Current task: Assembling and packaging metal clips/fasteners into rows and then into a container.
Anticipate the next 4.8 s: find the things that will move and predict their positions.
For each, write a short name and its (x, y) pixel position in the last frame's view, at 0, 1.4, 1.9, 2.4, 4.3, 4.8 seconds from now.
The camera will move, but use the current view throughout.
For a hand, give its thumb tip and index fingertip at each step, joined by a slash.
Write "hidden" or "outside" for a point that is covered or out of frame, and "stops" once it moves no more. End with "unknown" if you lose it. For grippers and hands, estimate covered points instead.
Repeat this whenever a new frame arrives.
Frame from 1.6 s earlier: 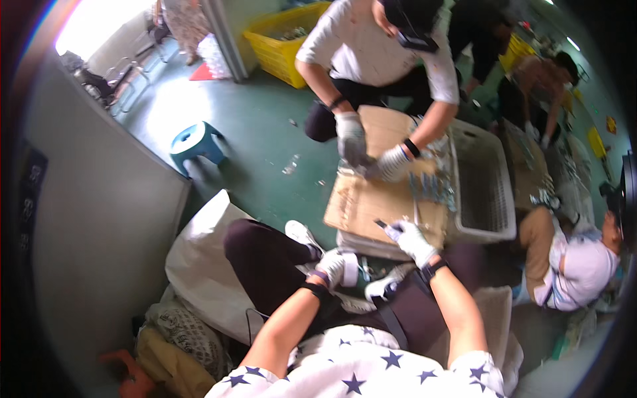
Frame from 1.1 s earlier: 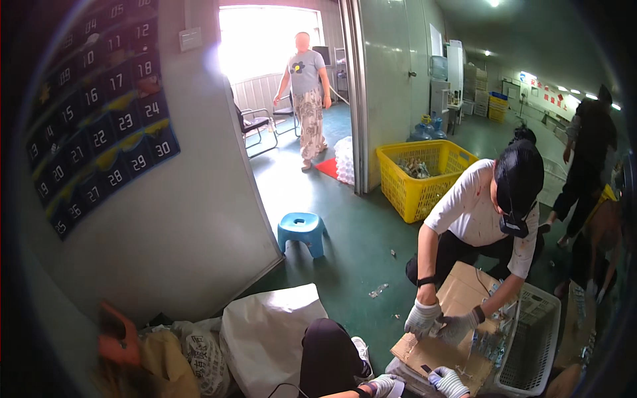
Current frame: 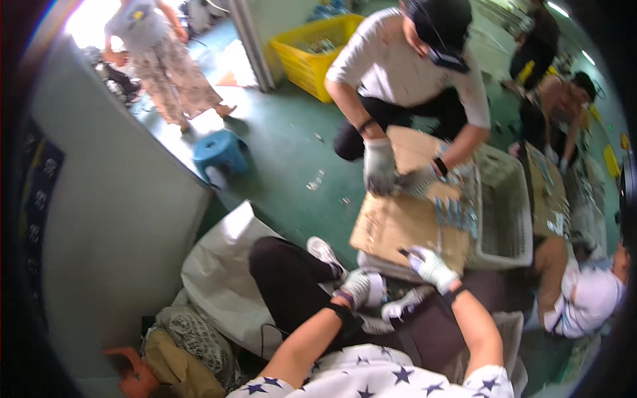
roll of clear tape: (374, 290) (371, 304) (375, 299) (390, 273) (384, 275) (406, 263)
pink utility knife: (410, 256) hidden (416, 241) hidden (431, 247) (431, 247)
left hand: (381, 276)/(385, 273) (383, 295)/(386, 291) (380, 292)/(386, 283) (387, 264)/(391, 250) (389, 159)/(389, 162) (392, 154)/(391, 156)
right hand: (413, 261)/(413, 255) (375, 271)/(386, 247) (414, 252)/(415, 249) (420, 250)/(421, 242) (378, 300)/(366, 288) (399, 297)/(392, 280)

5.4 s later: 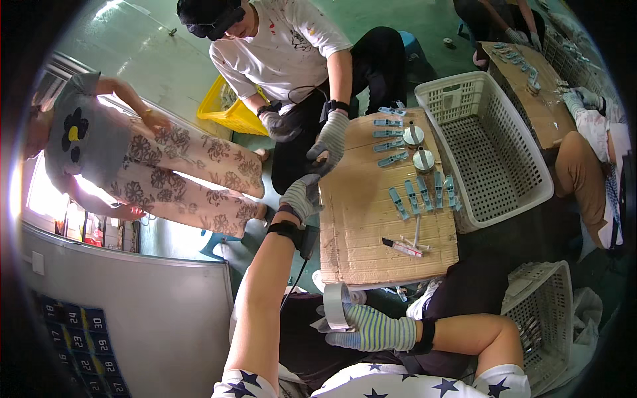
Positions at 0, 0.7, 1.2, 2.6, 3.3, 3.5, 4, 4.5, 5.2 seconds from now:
roll of clear tape: (336, 306) (335, 315) (344, 309) (368, 311) (377, 307) (377, 310) (379, 310) (382, 308) (385, 307)
strip of blue clips: (390, 135) (390, 135) (390, 135) (336, 162) (255, 171) (255, 171) (262, 183) (283, 193) (265, 205)
left hand: (315, 176)/(319, 177) (327, 310)/(326, 281) (354, 299)/(357, 289) (374, 301)/(376, 295) (380, 295)/(381, 289) (381, 299)/(382, 293) (383, 299)/(384, 294) (386, 298)/(387, 292) (389, 296)/(389, 290)
right hand: (335, 343)/(322, 326) (333, 338)/(326, 328) (332, 329)/(327, 315) (397, 168)/(411, 156) (391, 172)/(398, 148) (364, 160)/(364, 126) (342, 188)/(340, 184) (335, 197)/(344, 178) (332, 198)/(333, 197)

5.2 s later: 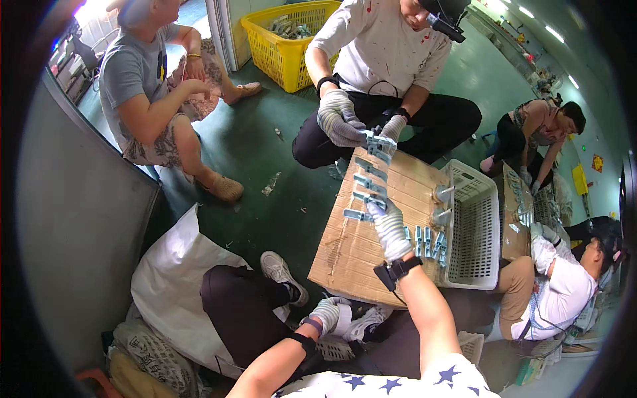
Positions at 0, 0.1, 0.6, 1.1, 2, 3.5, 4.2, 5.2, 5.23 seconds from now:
roll of clear tape: (341, 318) (341, 319) (339, 317) (337, 319) (339, 318) (322, 311) (318, 308) stops
strip of blue clips: (369, 179) (369, 186) (363, 191) (358, 189) (356, 191) (347, 194) stops
left hand: (350, 310)/(350, 305) (349, 309)/(349, 304) (345, 307)/(348, 303) (347, 309)/(347, 304) (347, 307)/(348, 304) (327, 298)/(334, 296) (324, 296)/(330, 295) stops
right hand: (373, 202)/(370, 200) (375, 213)/(371, 212) (369, 208)/(368, 211) (363, 213)/(362, 215) (360, 217)/(361, 221) (394, 273)/(409, 264) (428, 357)/(431, 333) (387, 393)/(379, 380) (384, 395)/(375, 382)

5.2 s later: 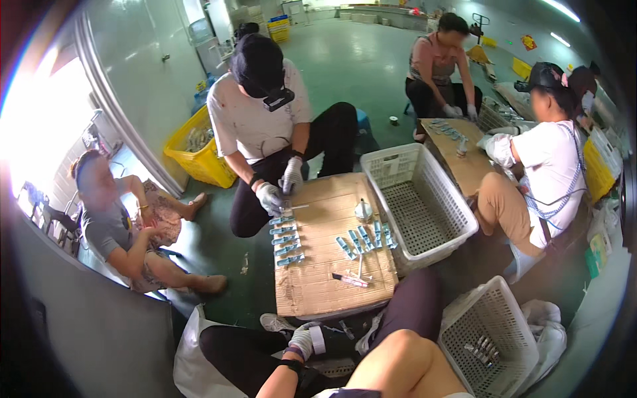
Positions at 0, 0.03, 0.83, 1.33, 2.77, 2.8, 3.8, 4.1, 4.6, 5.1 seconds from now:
pink utility knife: (349, 280) (349, 280) (349, 280) (349, 280) (349, 280) (349, 280) (370, 266) stops
right hand: (292, 365)/(283, 355) (289, 367)/(281, 357) (354, 281)/(360, 270) (369, 277)/(371, 263) (364, 275)/(363, 268) (369, 272)/(367, 264) (371, 267)/(370, 269) stops

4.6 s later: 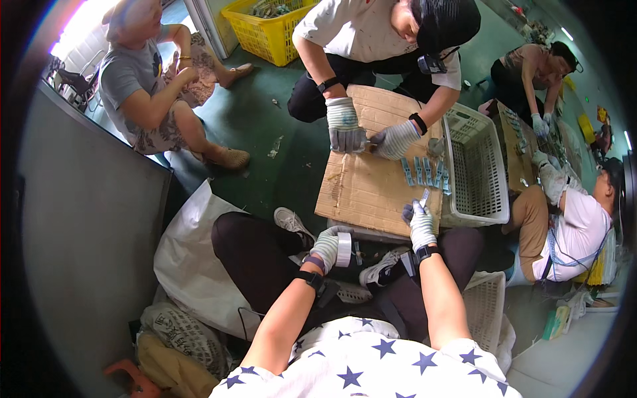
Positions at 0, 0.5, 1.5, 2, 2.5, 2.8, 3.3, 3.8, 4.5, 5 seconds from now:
pink utility knife: (424, 199) (424, 198) (355, 163) (407, 208) stops
right hand: (417, 202)/(415, 201) (418, 202)/(416, 203) (350, 171)/(349, 176) (402, 215)/(403, 214) (400, 220)/(402, 221) (403, 217)/(404, 214) stops

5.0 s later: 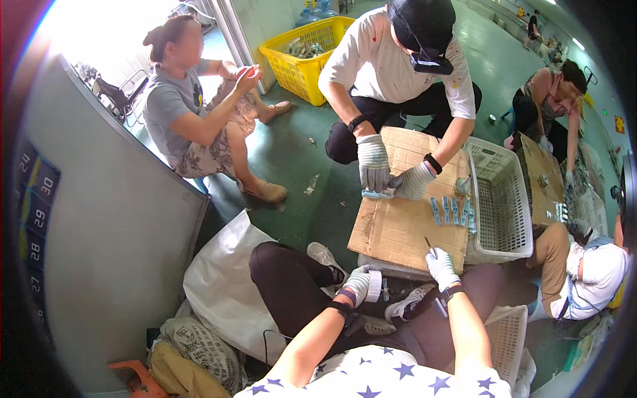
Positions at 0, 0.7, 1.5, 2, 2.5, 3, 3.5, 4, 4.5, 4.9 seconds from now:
roll of clear tape: (373, 286) (373, 288) (376, 288) (376, 284) (379, 288) (381, 297) (380, 297) (377, 297) (376, 294) (377, 290)
pink utility knife: (433, 252) (432, 250) (438, 249) (415, 248) hidden hidden hidden (381, 246) (405, 263) (433, 232)
left hand: (382, 273)/(381, 268) (384, 275)/(382, 270) (386, 276)/(384, 271) (384, 271)/(384, 267) (385, 274)/(384, 269) (390, 285)/(391, 282) (389, 289)/(391, 285) (387, 290)/(387, 286) (383, 286)/(385, 283) (385, 281)/(387, 277)
right hand: (430, 256)/(432, 255) (430, 255)/(432, 253) (434, 251)/(437, 255) (416, 252)/(417, 253) (392, 262)/(388, 252) (393, 265)/(386, 249) (390, 264)/(387, 244) (387, 254)/(388, 237) (414, 274)/(405, 258) (435, 244)/(438, 232)

